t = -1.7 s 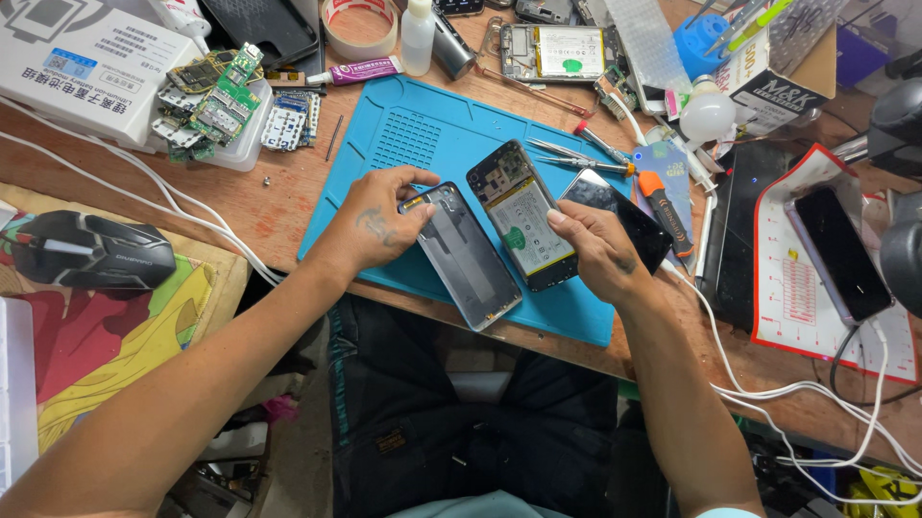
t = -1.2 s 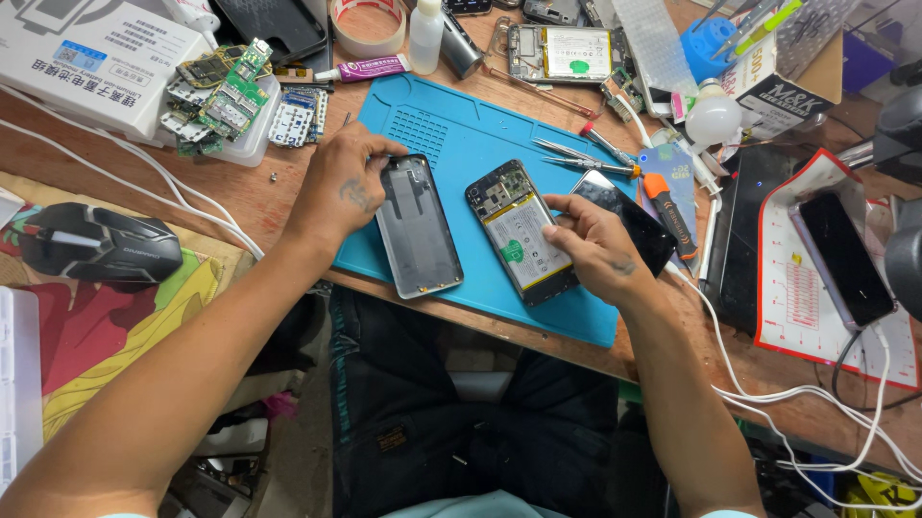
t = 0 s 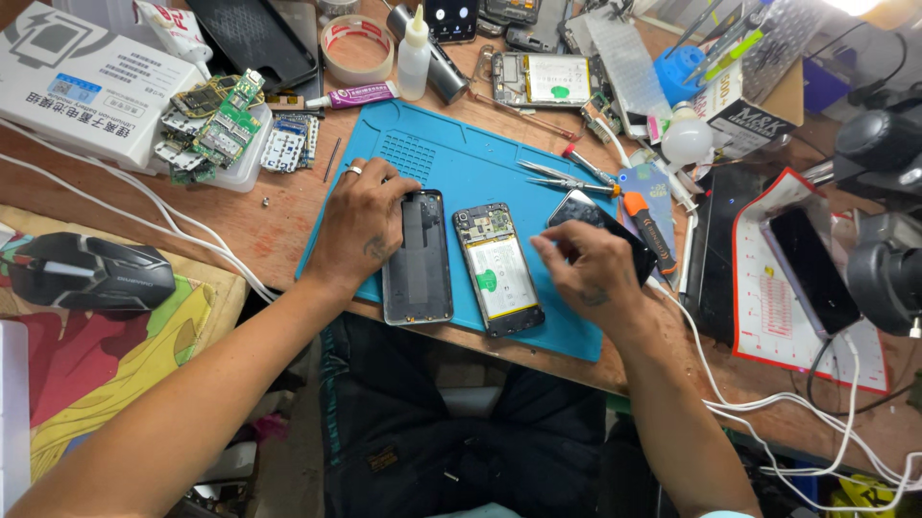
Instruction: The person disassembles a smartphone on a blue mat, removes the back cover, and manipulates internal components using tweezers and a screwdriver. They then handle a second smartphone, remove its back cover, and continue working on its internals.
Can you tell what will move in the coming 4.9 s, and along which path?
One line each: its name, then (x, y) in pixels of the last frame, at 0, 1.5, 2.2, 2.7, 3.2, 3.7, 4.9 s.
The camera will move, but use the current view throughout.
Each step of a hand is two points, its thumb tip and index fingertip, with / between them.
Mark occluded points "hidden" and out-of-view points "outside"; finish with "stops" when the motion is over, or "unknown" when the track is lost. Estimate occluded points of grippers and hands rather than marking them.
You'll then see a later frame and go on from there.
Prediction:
red-capped precision screwdriver: (592, 170) (580, 188) (550, 208) (543, 208) stops
left hand: (396, 196)/(415, 188) (398, 196)/(414, 187) (394, 197)/(415, 188) (393, 197)/(415, 183) (419, 201)/(436, 182) (522, 367)/(538, 345) (494, 346)/(515, 317)
right hand: (537, 242)/(548, 235) (561, 199)/(611, 146) (536, 215)/(567, 164) (526, 218)/(539, 179) (551, 205)/(549, 169) (544, 204)/(548, 163) (535, 212)/(555, 162)

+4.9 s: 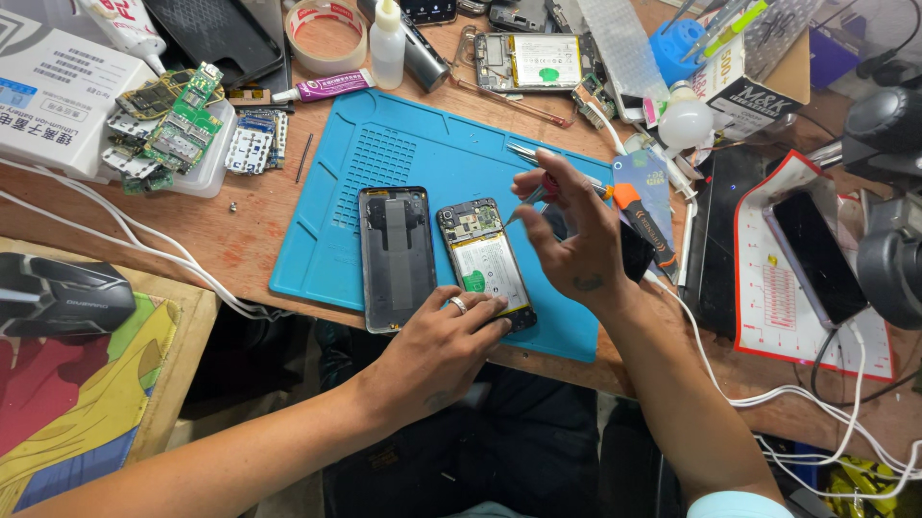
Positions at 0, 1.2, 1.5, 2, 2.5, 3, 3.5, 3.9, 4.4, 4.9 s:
red-capped precision screwdriver: (529, 203) (535, 211) (529, 213) (519, 215) (497, 217) (492, 219) (499, 218) (507, 217) (509, 211) (504, 219)
left hand: (481, 351)/(502, 320) (442, 266)/(428, 270) (412, 270)/(409, 267) (479, 342)/(473, 285) (486, 348)/(472, 285) (485, 347)/(472, 284) (490, 350)/(472, 285) (492, 350)/(475, 287) stops
right hand: (521, 209)/(542, 155) (530, 216)/(570, 164) (521, 223)/(555, 178) (508, 228)/(532, 182) (482, 227)/(503, 178) (479, 238)/(499, 186) (489, 226)/(505, 183) (495, 227)/(514, 181) (501, 225)/(522, 174) (495, 233)/(518, 180)

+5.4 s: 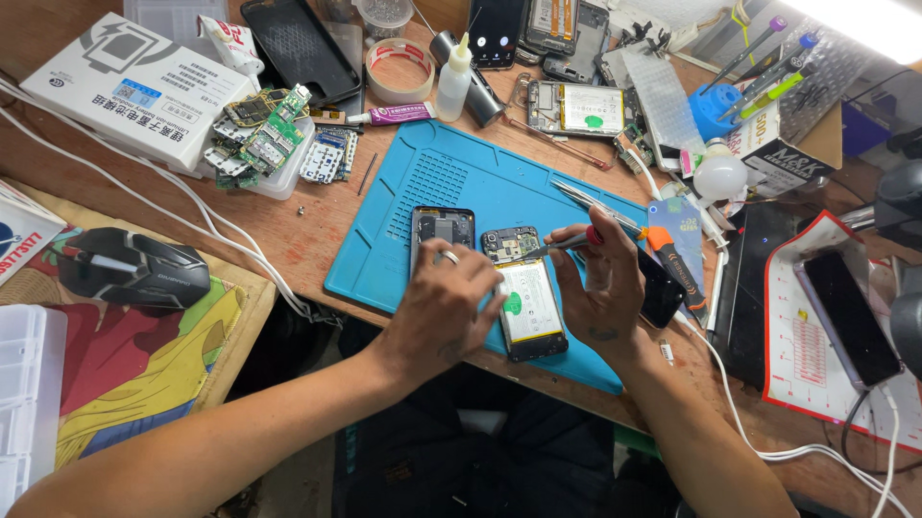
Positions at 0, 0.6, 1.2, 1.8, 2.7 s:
red-capped precision screwdriver: (556, 246) (564, 247) (547, 244) (523, 250) (523, 244)
left hand: (505, 299)/(497, 281) (476, 282)/(464, 283) (513, 362)/(510, 311) (498, 365)/(510, 312) (509, 366)/(508, 317)
right hand: (551, 259)/(591, 212) (555, 261)/(597, 214) (536, 259)/(567, 214) (512, 266)/(540, 219) (508, 262)/(532, 210)

